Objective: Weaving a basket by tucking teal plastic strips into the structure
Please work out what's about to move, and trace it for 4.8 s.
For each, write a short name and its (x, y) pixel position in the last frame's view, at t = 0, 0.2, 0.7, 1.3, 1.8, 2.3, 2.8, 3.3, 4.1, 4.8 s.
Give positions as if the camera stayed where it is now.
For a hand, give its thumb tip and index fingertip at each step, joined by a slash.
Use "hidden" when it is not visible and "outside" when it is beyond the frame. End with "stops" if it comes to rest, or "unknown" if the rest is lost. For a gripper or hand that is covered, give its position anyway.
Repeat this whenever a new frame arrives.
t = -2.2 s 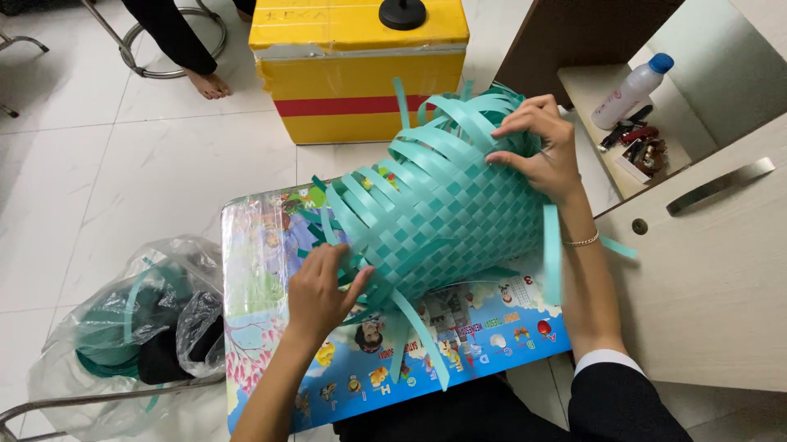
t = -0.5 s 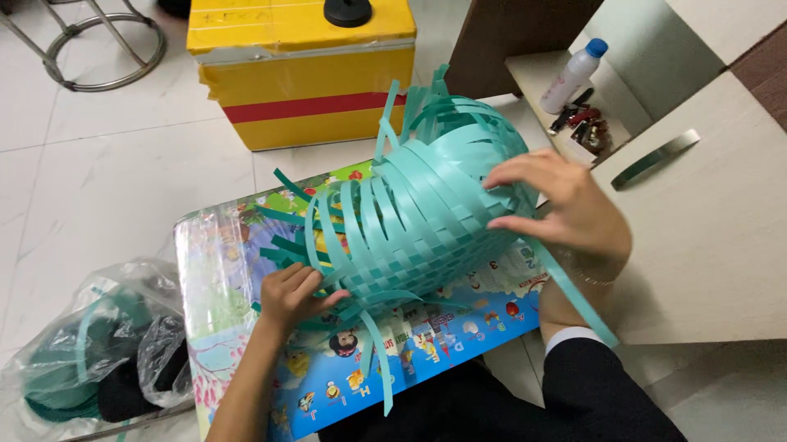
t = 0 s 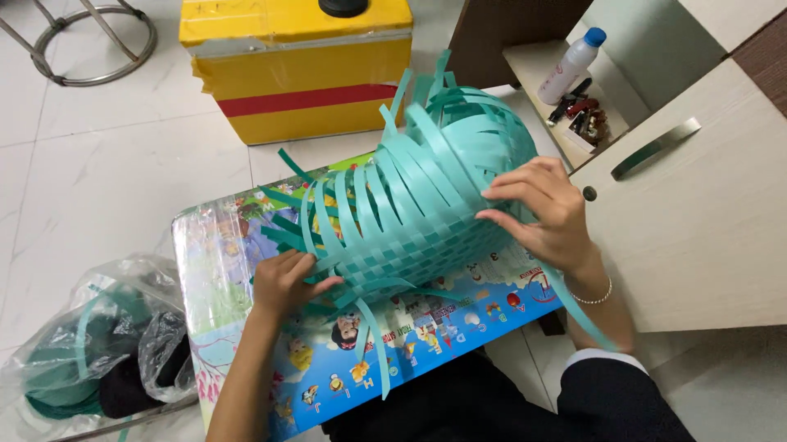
teal woven plastic basket: (412, 209) (418, 212) (400, 222) (393, 203) (396, 205) (395, 203) (353, 202) (349, 202) (342, 214) (358, 216)
left hand: (337, 274)/(306, 274) (330, 275)/(311, 274) (318, 276)/(313, 236) (286, 256)/(301, 258) (310, 285)/(322, 281) (312, 276)/(315, 288) (241, 251)/(244, 251) (236, 252)/(242, 260) (332, 274)/(304, 243) (346, 279)/(330, 261)
right hand: (479, 215)/(481, 199) (482, 223)/(489, 214) (458, 220)/(463, 217) (468, 183)/(472, 170) (465, 181)/(459, 133) (468, 165)/(465, 133) (402, 181)/(399, 159) (349, 251)/(347, 193) (338, 265)/(331, 241) (351, 292)/(341, 276)

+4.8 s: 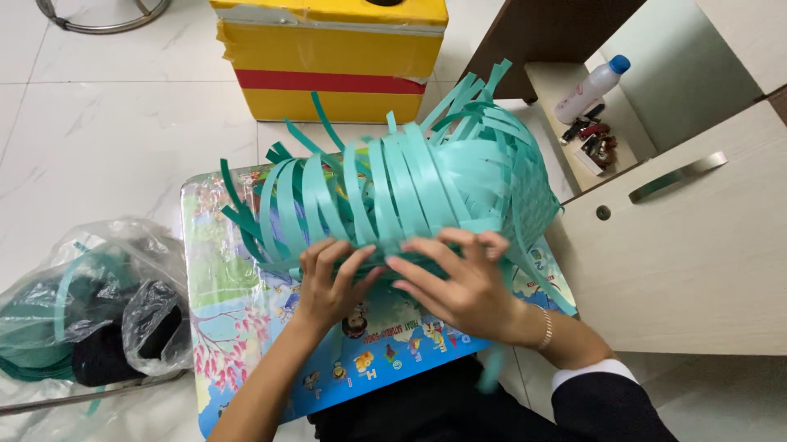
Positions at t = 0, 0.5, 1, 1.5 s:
left hand: (378, 266)/(370, 246) (379, 279)/(367, 275) (375, 283)/(363, 281) (369, 280)/(363, 272)
right hand: (401, 278)/(395, 261) (532, 253)/(504, 222) (489, 229)/(470, 207) (500, 234)/(486, 228)

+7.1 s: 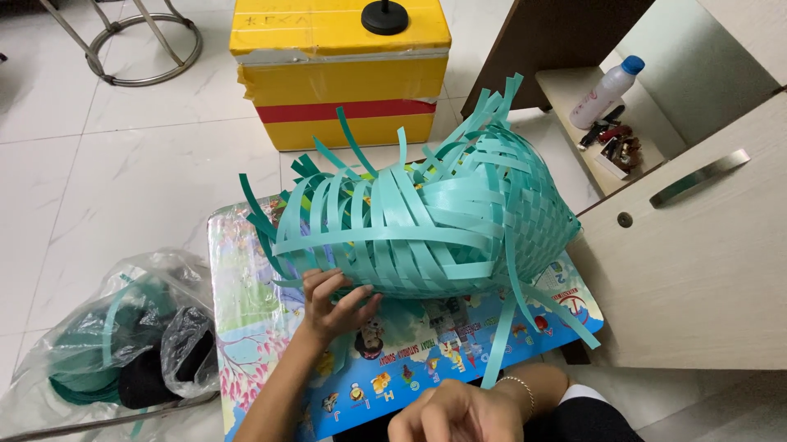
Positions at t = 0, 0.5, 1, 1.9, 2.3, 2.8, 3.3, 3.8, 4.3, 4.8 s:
teal woven plastic basket: (424, 219) (424, 219) (419, 217) (426, 217) (426, 213) (427, 215) (436, 212) (427, 219) (434, 217) (441, 209)
left hand: (377, 294)/(364, 290) (377, 293)/(363, 290) (383, 292)/(364, 273) (381, 289)/(357, 257) (390, 281)/(361, 243) (386, 279)/(369, 248) (384, 277)/(366, 257) (427, 289)/(424, 264) (436, 259)/(432, 235) (430, 242)/(429, 236)
right hand: outside outside (555, 275)/(545, 260) (437, 215)/(428, 204) (448, 273)/(449, 235) (442, 259)/(443, 249) (442, 280)/(437, 268) (434, 283)/(430, 271) (444, 247)/(438, 236) (441, 267)/(439, 242)

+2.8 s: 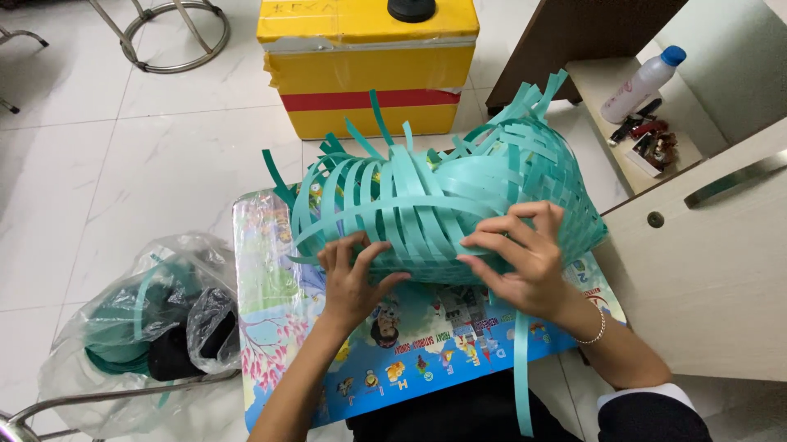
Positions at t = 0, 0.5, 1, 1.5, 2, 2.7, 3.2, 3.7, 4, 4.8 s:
teal woven plastic basket: (448, 206) (457, 204) (448, 211) (455, 209) (463, 201) (478, 198) (462, 189) (464, 191) (466, 188) (456, 192)
left hand: (404, 269)/(388, 238) (402, 268)/(385, 247) (445, 281)/(443, 256) (456, 251)/(453, 227) (450, 234)/(449, 228) (472, 249)/(467, 217) (464, 244)/(461, 214) (466, 245)/(471, 215) (470, 245)/(477, 216) (458, 219)/(456, 199)
right hand: (462, 251)/(463, 241) (461, 273)/(456, 261) (452, 275)/(449, 263) (464, 239)/(458, 228) (461, 260)/(460, 234) (462, 199)/(460, 189) (480, 184)/(473, 177) (489, 178)/(491, 158) (480, 174)/(475, 144) (468, 183)/(467, 144)

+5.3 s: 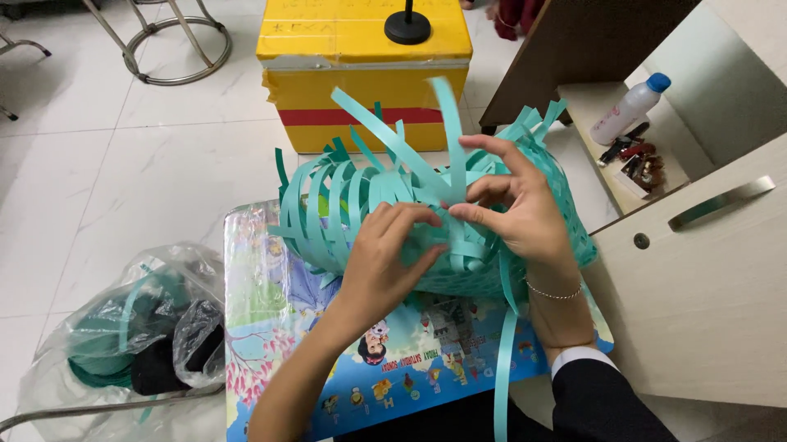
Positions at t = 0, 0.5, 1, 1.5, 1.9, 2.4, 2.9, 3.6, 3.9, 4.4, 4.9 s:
teal woven plastic basket: (438, 219) (445, 217) (444, 217) (433, 226) (428, 226) (426, 227) (432, 227) (432, 229) (432, 227) (424, 227) (406, 234)
left hand: (443, 245)/(439, 223) (446, 244)/(442, 241) (451, 236)/(448, 237) (441, 239)/(414, 214) (404, 257)/(412, 241) (379, 250)/(380, 245) (402, 247)/(399, 230) (418, 236)/(401, 213) (429, 240)/(408, 206) (422, 244)/(411, 238) (409, 233)/(401, 231)
right hand: (451, 215)/(463, 138) (452, 211)/(459, 136) (447, 206)/(442, 153) (447, 220)/(426, 215) (422, 251)/(429, 237) (429, 242)/(444, 240) (436, 237)/(454, 221) (430, 241)/(445, 226) (432, 235)/(452, 229) (444, 216)/(466, 203) (431, 226)/(439, 177)

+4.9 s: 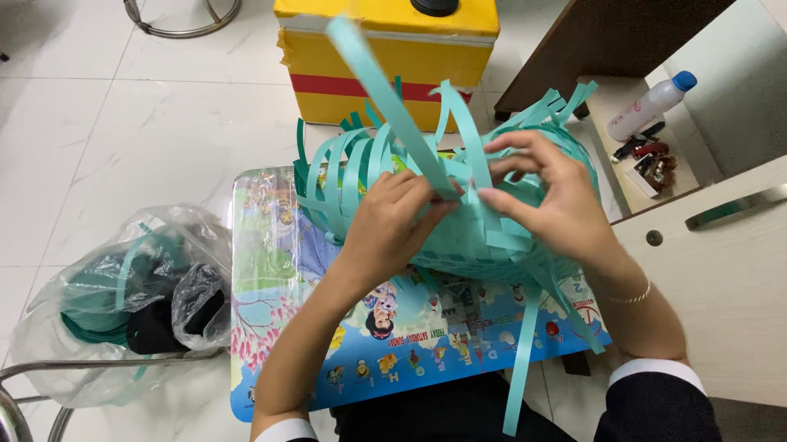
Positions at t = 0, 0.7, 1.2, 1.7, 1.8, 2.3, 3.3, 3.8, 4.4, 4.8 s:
teal woven plastic basket: (453, 204) (432, 208) (439, 212) (449, 216) (449, 216) (443, 217) stops
left hand: (456, 202)/(449, 200) (449, 210)/(458, 192) (447, 241)/(450, 224) (461, 229)/(462, 212) (453, 228)/(454, 211) (446, 216)/(440, 203) (466, 239)/(453, 238) (469, 231)/(472, 220) (467, 234)/(449, 228) (464, 235)/(439, 205)
right hand: (478, 197)/(494, 146) (461, 234)/(472, 154) (491, 226)/(517, 155) (486, 245)/(502, 175) (478, 247)/(489, 181) (478, 238)/(481, 187) (474, 222)/(496, 209) (483, 221)/(499, 216) (471, 238)/(474, 199) (460, 242)/(469, 211)

